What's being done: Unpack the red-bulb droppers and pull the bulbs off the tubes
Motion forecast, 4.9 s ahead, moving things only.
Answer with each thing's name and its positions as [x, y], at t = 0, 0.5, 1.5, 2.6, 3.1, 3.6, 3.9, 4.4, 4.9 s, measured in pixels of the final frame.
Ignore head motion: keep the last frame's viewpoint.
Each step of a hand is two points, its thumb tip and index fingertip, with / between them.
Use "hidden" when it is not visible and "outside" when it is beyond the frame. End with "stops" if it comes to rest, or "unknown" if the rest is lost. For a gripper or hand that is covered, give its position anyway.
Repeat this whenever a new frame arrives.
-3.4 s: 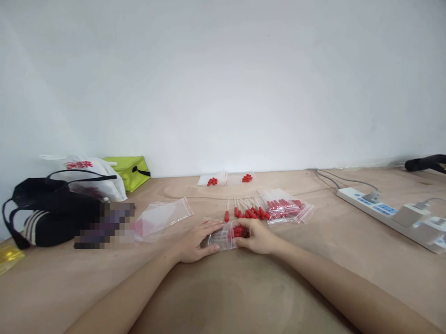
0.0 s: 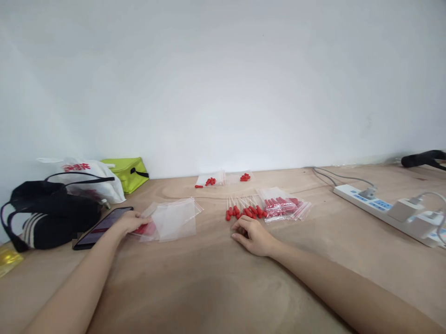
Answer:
clear zip bag: [142, 228] [171, 201] [211, 220] [212, 218] [211, 219] [211, 216] [211, 217] [221, 226] [227, 236]
left hand: [154, 212]/[142, 220] [171, 200]/[160, 189] [214, 239]/[216, 234] [214, 230]/[213, 235] [215, 230]/[214, 235] [216, 230]/[218, 236] [213, 224]/[214, 230] [210, 228]/[211, 213] [222, 244]/[228, 224]
right hand: [236, 237]/[235, 234] [235, 238]/[232, 234] [231, 234]/[221, 220] [223, 231]/[214, 233] [220, 229]/[216, 232] [219, 228]/[220, 232] [220, 229]/[219, 235] [235, 232]/[240, 237] [248, 230]/[240, 232]

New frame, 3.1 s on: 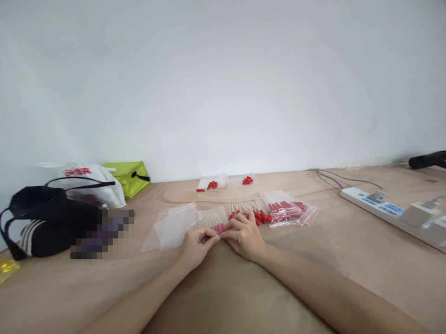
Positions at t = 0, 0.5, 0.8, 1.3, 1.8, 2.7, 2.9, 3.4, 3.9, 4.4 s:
clear zip bag: [214, 225] [214, 222] [214, 223] [225, 233] [231, 243] [230, 248] [230, 248] [230, 249] [234, 248] [235, 247]
bunch of red-bulb droppers: hidden hidden hidden hidden [240, 233] [237, 240] [240, 242] [242, 242] [253, 225] [256, 204]
left hand: [218, 236]/[217, 241] [219, 236]/[221, 243] [216, 230]/[217, 236] [212, 234]/[214, 218] [226, 251]/[232, 229] [228, 262]/[232, 236] [228, 261]/[231, 234] [228, 260]/[232, 235] stops
right hand: [224, 235]/[219, 239] [223, 234]/[223, 238] [223, 235]/[222, 241] [239, 238]/[245, 244] [253, 236]/[244, 238] [244, 262]/[246, 241] [242, 263]/[244, 245] [242, 253]/[242, 248] [256, 227]/[256, 223] [252, 207]/[252, 204]

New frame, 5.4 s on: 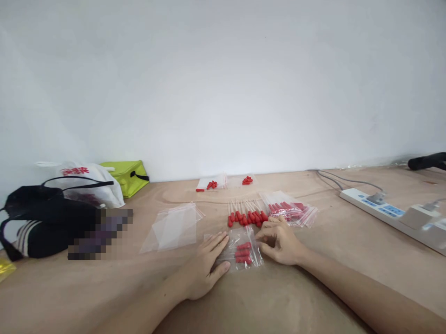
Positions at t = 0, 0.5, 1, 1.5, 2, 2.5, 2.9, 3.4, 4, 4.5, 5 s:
clear zip bag: [235, 250] [233, 252] [229, 252] [231, 251] [234, 251] [236, 253] [232, 256] [226, 271] [177, 228] [175, 233] [175, 233]
bunch of red-bulb droppers: [242, 253] [244, 256] [247, 251] [248, 245] [256, 232] [280, 192] [246, 211] hidden hidden hidden hidden
right hand: [259, 245]/[257, 245] [250, 275]/[250, 255] [251, 259]/[250, 253] [251, 258]/[248, 246] [253, 231]/[251, 229] [277, 185]/[278, 186] [245, 209]/[240, 207] [237, 222]/[235, 218] [237, 225]/[238, 219] [245, 221]/[238, 217] [246, 219]/[240, 219]

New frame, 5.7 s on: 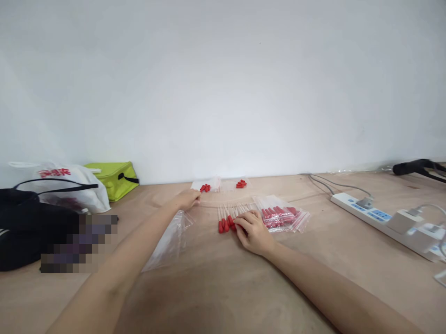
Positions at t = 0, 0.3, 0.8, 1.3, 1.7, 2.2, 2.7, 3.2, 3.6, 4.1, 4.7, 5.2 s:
clear zip bag: [274, 212] [274, 212] [275, 213] [273, 214] [271, 207] [261, 192] [222, 274] [222, 262] [221, 265] [222, 264] [220, 264] [217, 267]
single red-bulb dropper: [197, 200] [212, 228] [216, 234] [194, 231] stops
left hand: [201, 202]/[200, 202] [217, 212]/[215, 208] [220, 241]/[216, 229] [224, 238]/[221, 223] [244, 230]/[246, 217] [233, 233]/[237, 216] [213, 282]/[225, 262] [223, 256]/[233, 247] [232, 248]/[239, 252] [230, 250]/[237, 253] [225, 247]/[233, 252] [228, 248]/[234, 250]
right hand: [239, 227]/[233, 225] [237, 229]/[235, 229] [276, 221]/[270, 208] [276, 222]/[277, 222] [267, 211]/[277, 200] [263, 199]/[263, 188] [227, 261]/[227, 240] [232, 258]/[242, 238] [232, 257]/[241, 237] [238, 256]/[240, 238] [238, 258]/[233, 264] [241, 252]/[243, 260]

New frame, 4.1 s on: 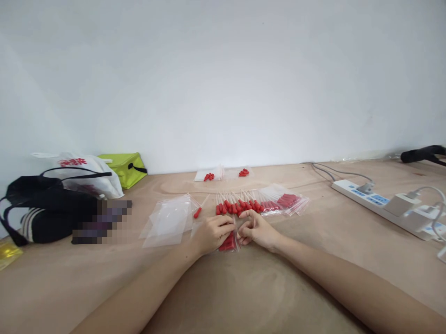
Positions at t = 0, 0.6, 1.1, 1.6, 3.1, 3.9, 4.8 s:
bunch of red-bulb droppers: hidden hidden hidden hidden [234, 232] [234, 196] hidden
right hand: [238, 234]/[240, 219] [238, 235]/[234, 241] [241, 230]/[243, 237] [239, 234]/[244, 240] [232, 238]/[233, 238] [230, 199]/[230, 197] [239, 241]/[237, 237]

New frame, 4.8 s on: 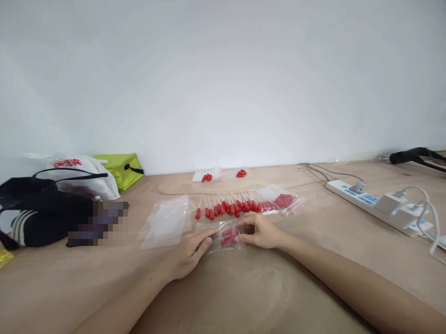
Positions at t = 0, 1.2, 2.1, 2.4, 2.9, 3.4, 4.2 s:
clear zip bag: [220, 238] [221, 238] [217, 239] [217, 239] [217, 239] [216, 239] [190, 232]
bunch of red-bulb droppers: [228, 238] [241, 233] [241, 189] [216, 207] hidden hidden hidden
left hand: [211, 242]/[220, 231] [217, 265]/[226, 236] [209, 219]/[204, 209] [213, 219]/[207, 198] [206, 218]/[208, 203] [204, 220]/[204, 203] [191, 213]/[184, 200]
right hand: [238, 241]/[235, 237] [237, 234]/[238, 227] [238, 188]/[241, 185] [213, 204]/[207, 202] [229, 207]/[225, 206] [238, 225]/[244, 228] [249, 211]/[251, 215]

